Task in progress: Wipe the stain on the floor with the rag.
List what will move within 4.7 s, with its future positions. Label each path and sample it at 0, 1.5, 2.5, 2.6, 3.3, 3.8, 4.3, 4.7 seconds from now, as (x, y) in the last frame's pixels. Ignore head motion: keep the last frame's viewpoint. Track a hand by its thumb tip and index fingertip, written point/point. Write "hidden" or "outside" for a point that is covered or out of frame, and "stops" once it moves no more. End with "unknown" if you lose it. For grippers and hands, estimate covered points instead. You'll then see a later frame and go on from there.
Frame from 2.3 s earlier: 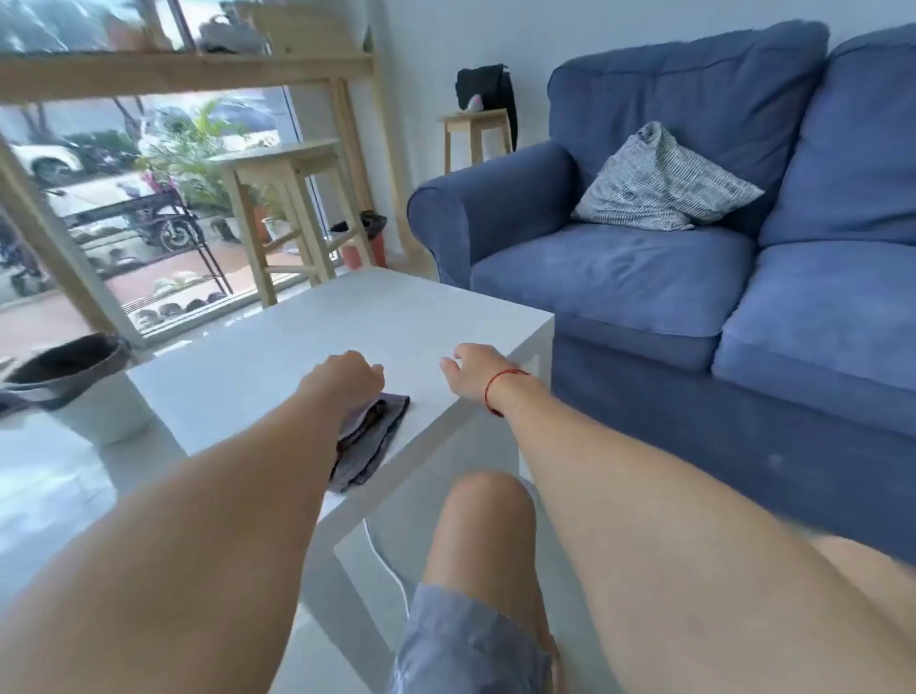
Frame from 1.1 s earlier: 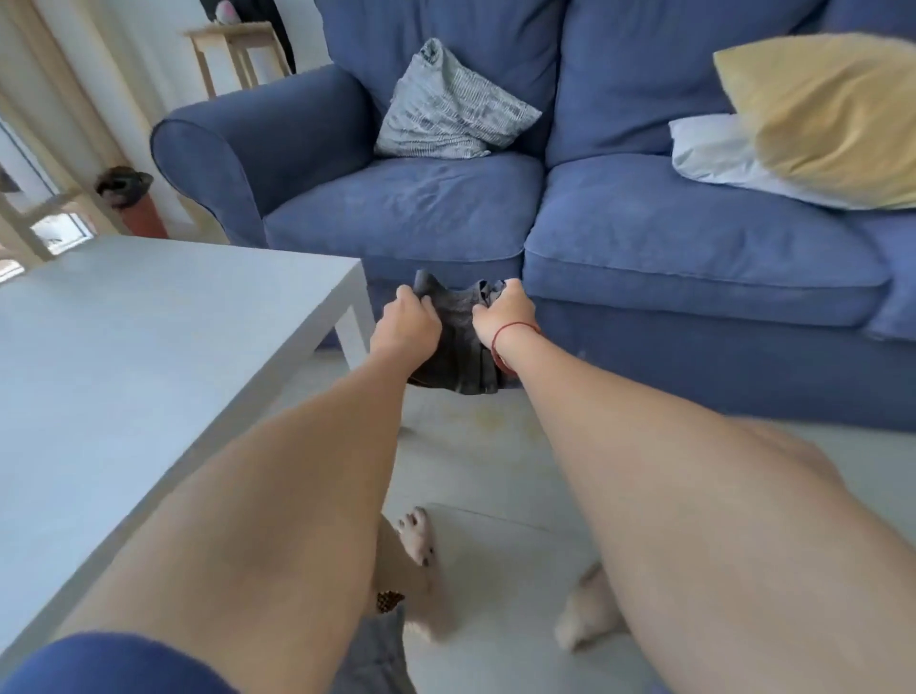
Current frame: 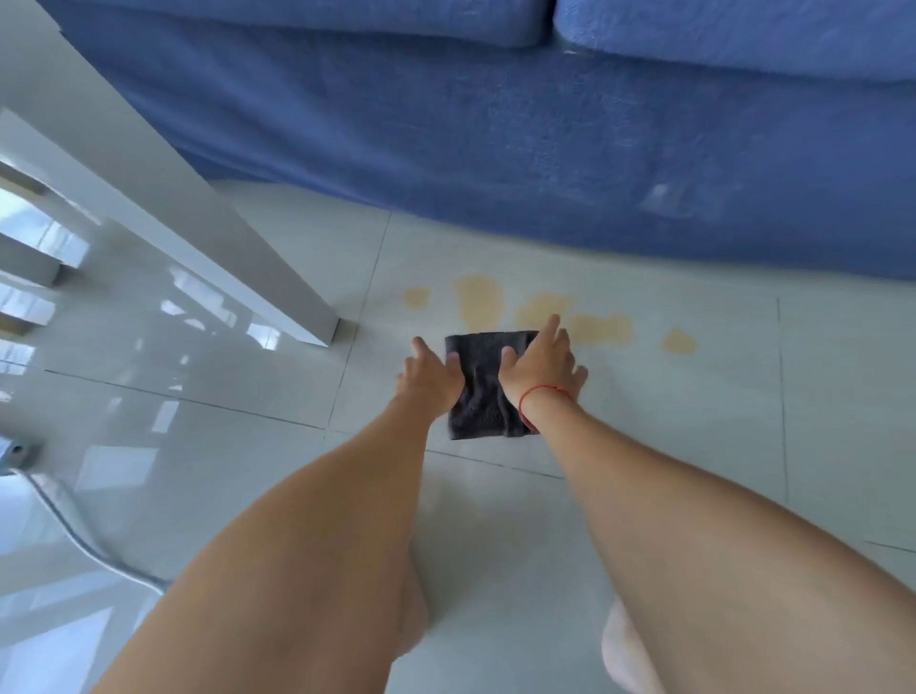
dark gray rag: (487, 384) (501, 341) (490, 303) (470, 307) (495, 305) (450, 329) (548, 322) (513, 331)
left hand: (450, 353)/(418, 346) (422, 340)/(397, 310) (395, 341)/(369, 311) (395, 341)/(369, 311) (389, 352)/(369, 313) (384, 356)/(361, 321) (384, 356)/(360, 321) (397, 340)/(368, 314)
right hand: (512, 347)/(558, 314) (456, 339)/(459, 318) (442, 298)/(449, 273) (425, 307)/(431, 282) (444, 298)/(451, 275) (414, 352)/(408, 335) (504, 309)/(514, 286) (473, 338)/(473, 318)

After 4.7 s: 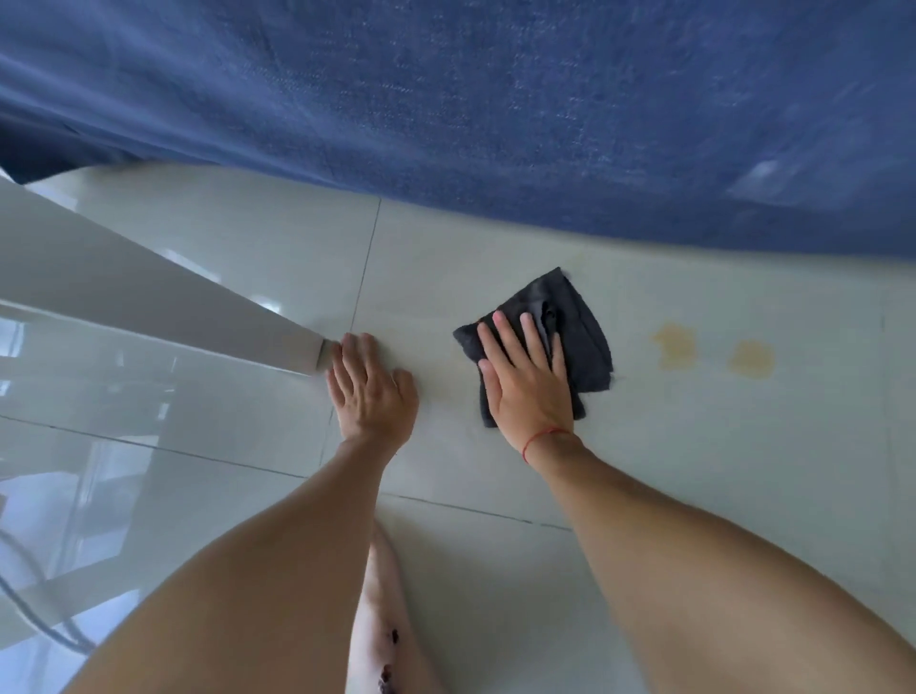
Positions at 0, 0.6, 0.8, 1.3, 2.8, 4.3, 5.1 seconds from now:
dark gray rag: (538, 346) (716, 359) (656, 332) (760, 382) (570, 322) (562, 352) (523, 307)
left hand: (396, 367)/(358, 333) (554, 349)/(523, 300) (554, 349)/(524, 301) (553, 350)/(523, 302) (427, 350)/(408, 310) (425, 338)/(400, 298) (438, 345)/(422, 301)
right hand: (490, 361)/(488, 332) (659, 341)/(682, 309) (601, 317)/(614, 283) (711, 367)/(736, 339) (512, 316)/(520, 284) (521, 373)/(520, 338) (472, 317)/(472, 290)

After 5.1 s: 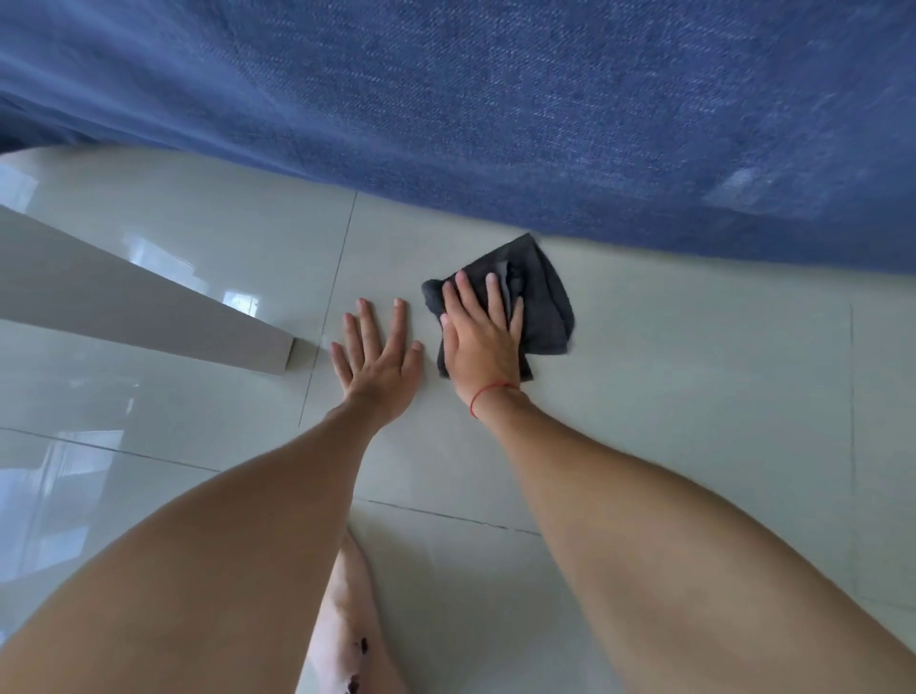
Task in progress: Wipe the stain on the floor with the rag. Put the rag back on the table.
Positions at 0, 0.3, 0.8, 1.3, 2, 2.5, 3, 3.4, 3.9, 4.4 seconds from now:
dark gray rag: (501, 308) (540, 342) (439, 319) (582, 358) (518, 328) (506, 331) (516, 343) (503, 448) hidden hidden
left hand: (413, 344)/(398, 299) (353, 357)/(329, 315) (345, 359)/(320, 318) (422, 341)/(398, 298) (418, 325)/(403, 300) (480, 299)/(469, 312) (489, 316)/(461, 328) (469, 412)/(445, 405) unknown
right hand: (449, 316)/(450, 289) (509, 358)/(506, 329) (388, 346)/(381, 322) (547, 369)/(545, 339) (498, 317)/(498, 276) (524, 308)/(553, 308) (535, 327)/(554, 335) (532, 427)/(550, 423) unknown

